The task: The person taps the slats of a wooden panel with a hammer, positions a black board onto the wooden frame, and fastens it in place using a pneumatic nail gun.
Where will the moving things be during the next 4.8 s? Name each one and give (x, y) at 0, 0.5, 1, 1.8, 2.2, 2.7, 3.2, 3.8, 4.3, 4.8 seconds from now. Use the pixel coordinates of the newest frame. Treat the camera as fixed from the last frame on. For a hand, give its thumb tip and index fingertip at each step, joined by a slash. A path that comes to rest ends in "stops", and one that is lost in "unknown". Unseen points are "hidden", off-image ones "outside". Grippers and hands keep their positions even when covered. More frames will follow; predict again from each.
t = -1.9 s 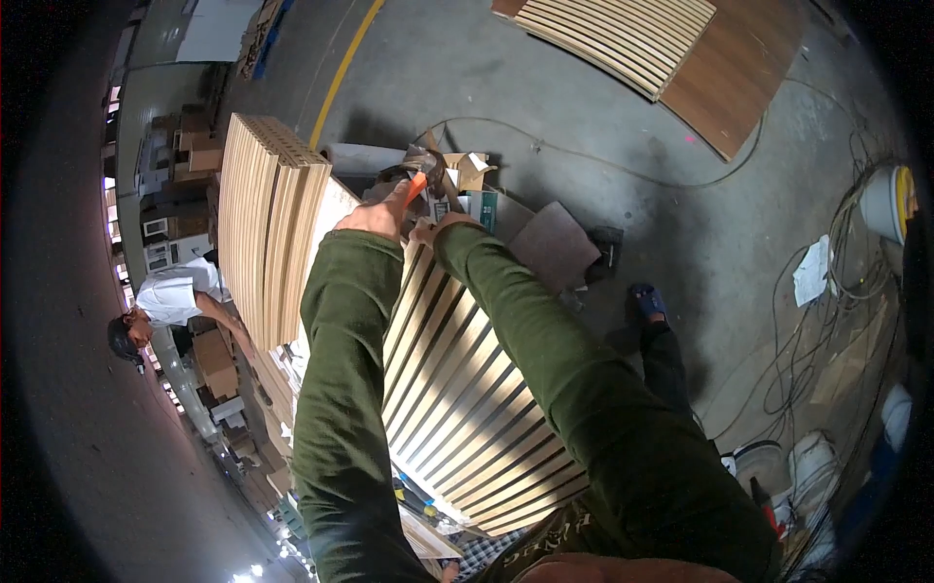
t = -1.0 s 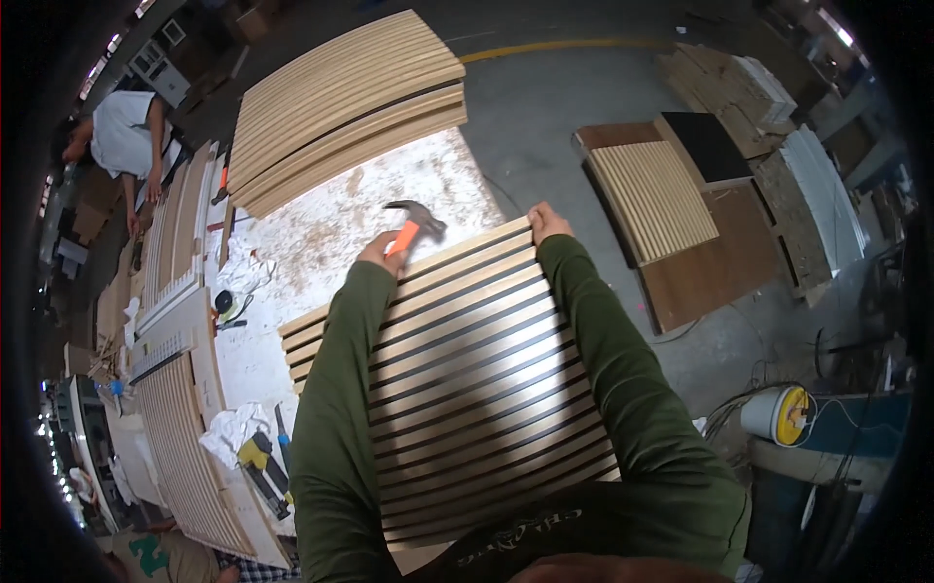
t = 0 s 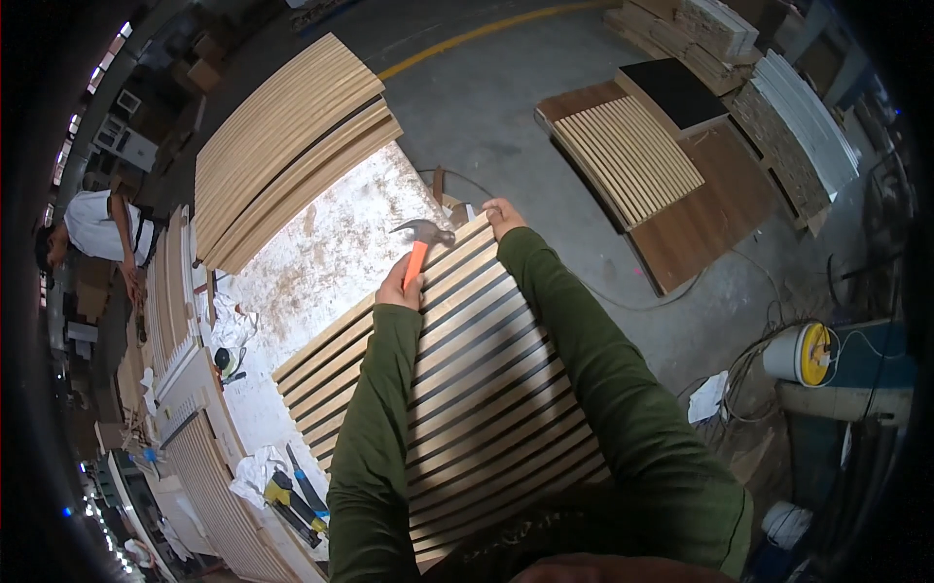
slatted wooden panel with black backing: (460, 372) (446, 380) (436, 402) (424, 412) (395, 442) (380, 454) (415, 438) (478, 349) (485, 348) (458, 386)
claw hammer with orange handle: (414, 265) (401, 277) (402, 489) (401, 487) (404, 493) (406, 494) (385, 498) (393, 548) (394, 543) (398, 538)
left hand: (419, 275)/(410, 254) (405, 293)/(396, 272) (407, 496)/(404, 495) (415, 505)/(402, 492) (415, 508)/(399, 489) (423, 509)/(400, 497) (403, 510)/(377, 496) (398, 550)/(389, 546) (404, 546)/(397, 542) (405, 540)/(399, 534)
right hand: (487, 211)/(484, 210) (479, 214)/(477, 212) (325, 345)/(330, 332) (312, 336)/(313, 321) (306, 380)/(291, 345) (288, 383)/(281, 346) (296, 378)/(282, 334) (610, 384)/(631, 349) (645, 378)/(675, 358) (623, 395)/(658, 369)

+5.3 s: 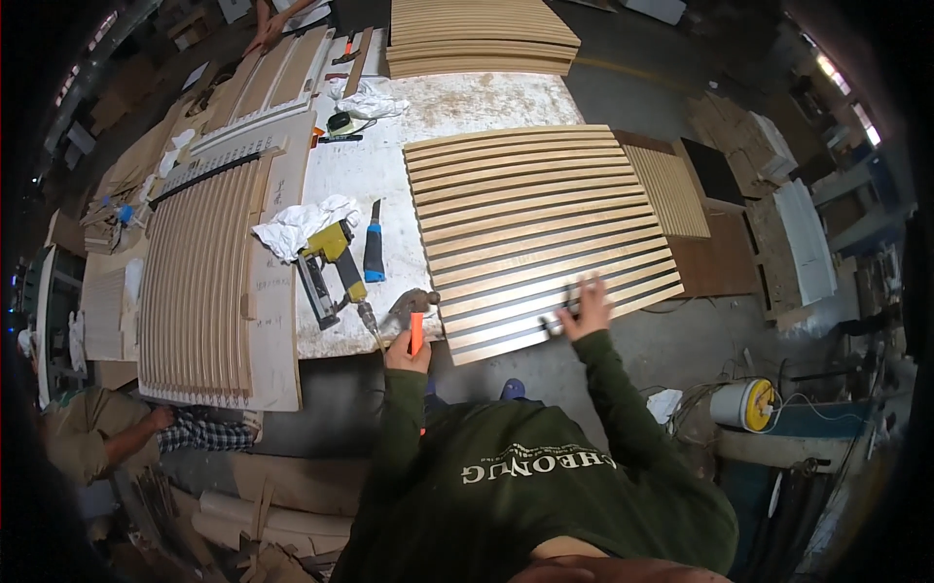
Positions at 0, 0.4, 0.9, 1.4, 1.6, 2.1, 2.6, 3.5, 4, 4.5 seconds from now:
slatted wooden panel with black backing: (540, 233) (529, 220) (521, 221) (513, 215) (515, 215) (514, 213) (517, 221) (542, 215) (570, 218) (597, 206)
claw hammer with orange handle: (416, 334) (384, 357) (373, 342) (377, 330) (369, 315) (373, 310) (369, 309) (389, 213) (502, 233) (490, 242)
left hand: (425, 343)/(419, 334) (390, 367)/(387, 358) (377, 352)/(373, 346) (380, 340)/(376, 335) (376, 323)/(372, 319) (379, 318)/(375, 313) (376, 315)/(372, 314) (410, 214)/(400, 209) (521, 239)/(495, 233) (499, 248)/(491, 251)
right hand: (557, 312)/(585, 278) (447, 301)/(469, 259) (453, 310)/(474, 262) (459, 334)/(480, 287) (462, 335)/(481, 288) (462, 334)/(481, 288) (460, 334)/(478, 287) (633, 214)/(644, 198) (605, 184)/(609, 183) (610, 180)/(609, 175)

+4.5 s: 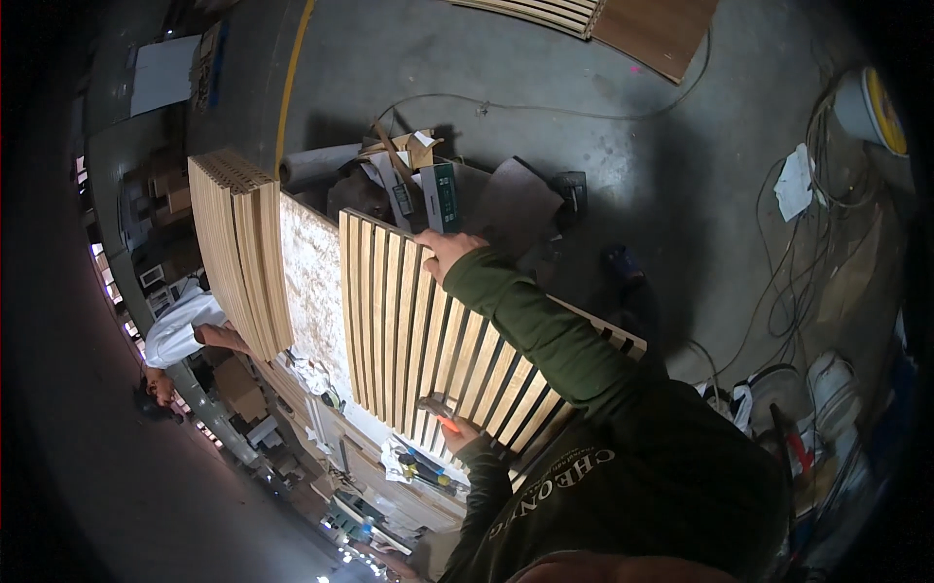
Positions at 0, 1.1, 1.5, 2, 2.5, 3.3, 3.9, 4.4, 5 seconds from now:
slatted wooden panel with black backing: (452, 347) (451, 343) (454, 357) (468, 357) (467, 358) (460, 363) (469, 353) (468, 360) (476, 348)
claw hammer with orange handle: (450, 424) (460, 408) (466, 387) (441, 425) (449, 434) (458, 439) (473, 433) (470, 440) (406, 420)
left hand: (459, 418)/(459, 419) (462, 413)/(466, 416) (464, 407)/(467, 411) (436, 443)/(442, 444) (453, 454)/(449, 455) (476, 464)/(455, 462) (477, 459)/(466, 457) (475, 464)/(463, 462) (403, 456)/(397, 455)
right hand: (429, 260)/(425, 238) (436, 257)/(431, 229) (503, 275)/(497, 243) (630, 305)/(616, 280) (616, 303)/(623, 263) (459, 267)/(445, 233) (469, 253)/(459, 217) (462, 260)/(451, 223) (504, 262)/(487, 225)

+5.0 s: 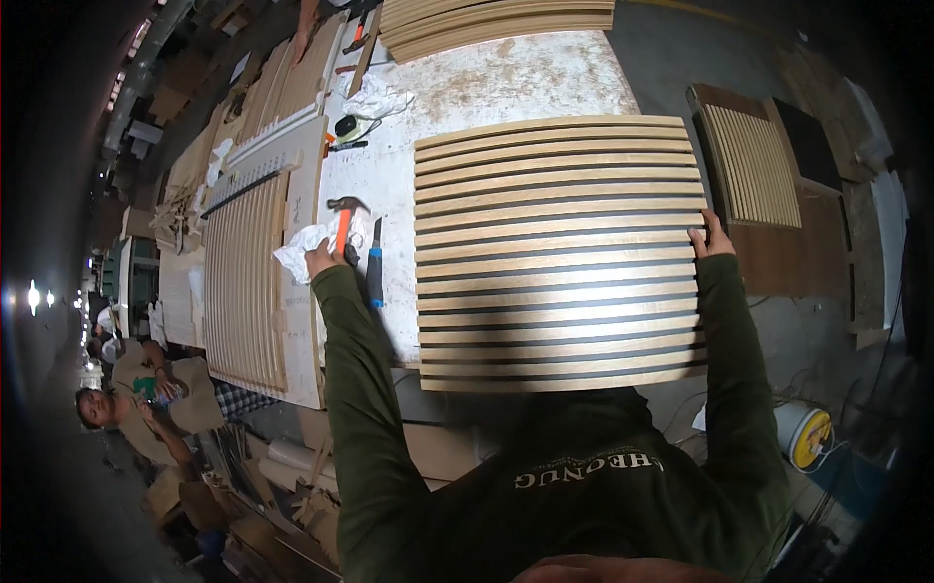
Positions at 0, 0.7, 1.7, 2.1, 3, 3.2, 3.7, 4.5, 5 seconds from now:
slatted wooden panel with black backing: (562, 248) (567, 274) (595, 277) (583, 280) (524, 298) (525, 306) (528, 315) (524, 316) (527, 323)
blue and black utility knife: (375, 271) (375, 285) (443, 292) (427, 237) (510, 452) (528, 448) (526, 447) (536, 445) (538, 444)
left hand: (337, 250)/(330, 242) (382, 293)/(362, 286) (443, 299)/(426, 281) (431, 247)/(427, 235) (515, 457)/(519, 439) (532, 453)/(533, 434) (529, 452)/(528, 432) (538, 455)/(532, 430) (546, 445)/(534, 418)
right hand: (694, 230)/(706, 209) (698, 285)/(715, 271) (681, 346)/(694, 349) (631, 380)/(650, 391) (561, 392)/(571, 331) (569, 388)/(570, 317) (575, 389)/(579, 310) stops

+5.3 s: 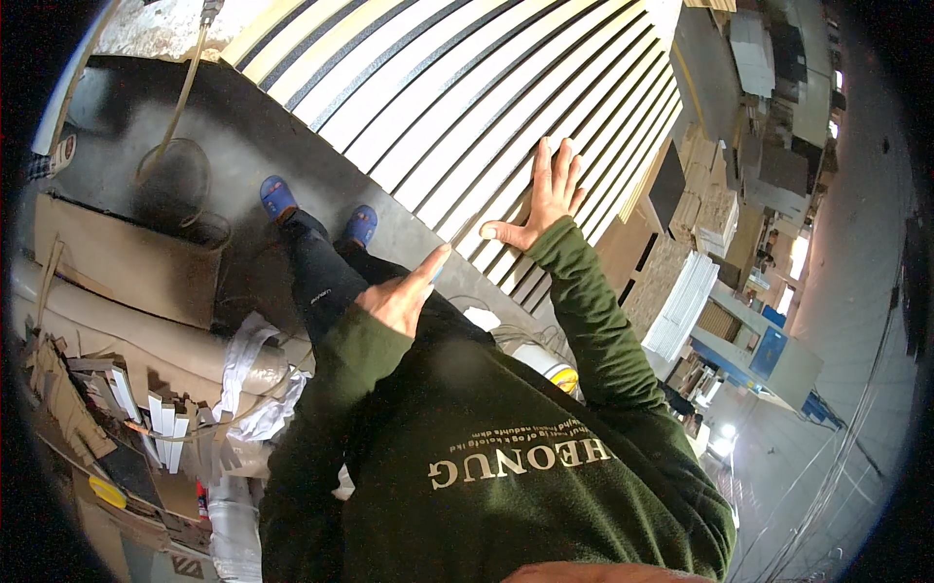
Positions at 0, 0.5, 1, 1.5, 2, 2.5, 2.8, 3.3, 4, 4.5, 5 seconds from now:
blue and black utility knife: (428, 289) (430, 286) (432, 283) (423, 286) (420, 291) (416, 296) (414, 299) (433, 271) (440, 255) (449, 233) (421, 287)
left hand: (416, 295)/(438, 249) (413, 308)/(428, 260) (425, 293)/(435, 249) (424, 296)/(436, 253) (418, 291)/(440, 244) (420, 302)/(430, 259) (408, 320)/(414, 273) (413, 319)/(432, 273) (410, 313)/(425, 267) (415, 289)/(443, 238) (418, 301)/(411, 262)

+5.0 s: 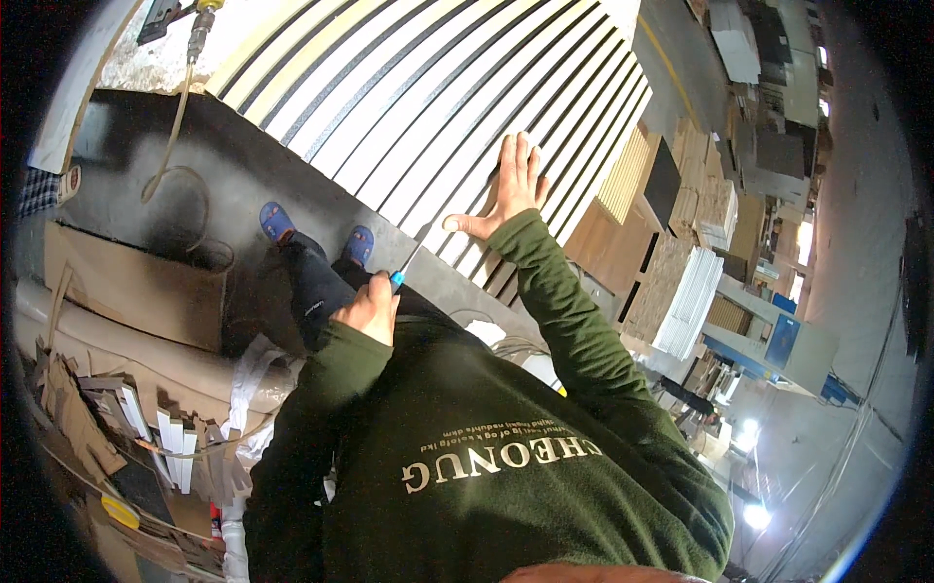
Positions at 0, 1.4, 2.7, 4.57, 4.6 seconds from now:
slatted wooden panel with black backing: (445, 109) (449, 93) (473, 76) (511, 98) (510, 99)
blue and black utility knife: (395, 281) (402, 262) (281, 266) outside outside
left hand: (394, 296)/(384, 258) (399, 267)/(385, 259) (295, 274)/(278, 249) (369, 110)/(404, 60) (367, 113)/(403, 65)
right hand: (445, 226)/(513, 137) (443, 220)/(505, 131) (418, 240)/(433, 219) (459, 220)/(458, 218) (461, 219)/(460, 216)

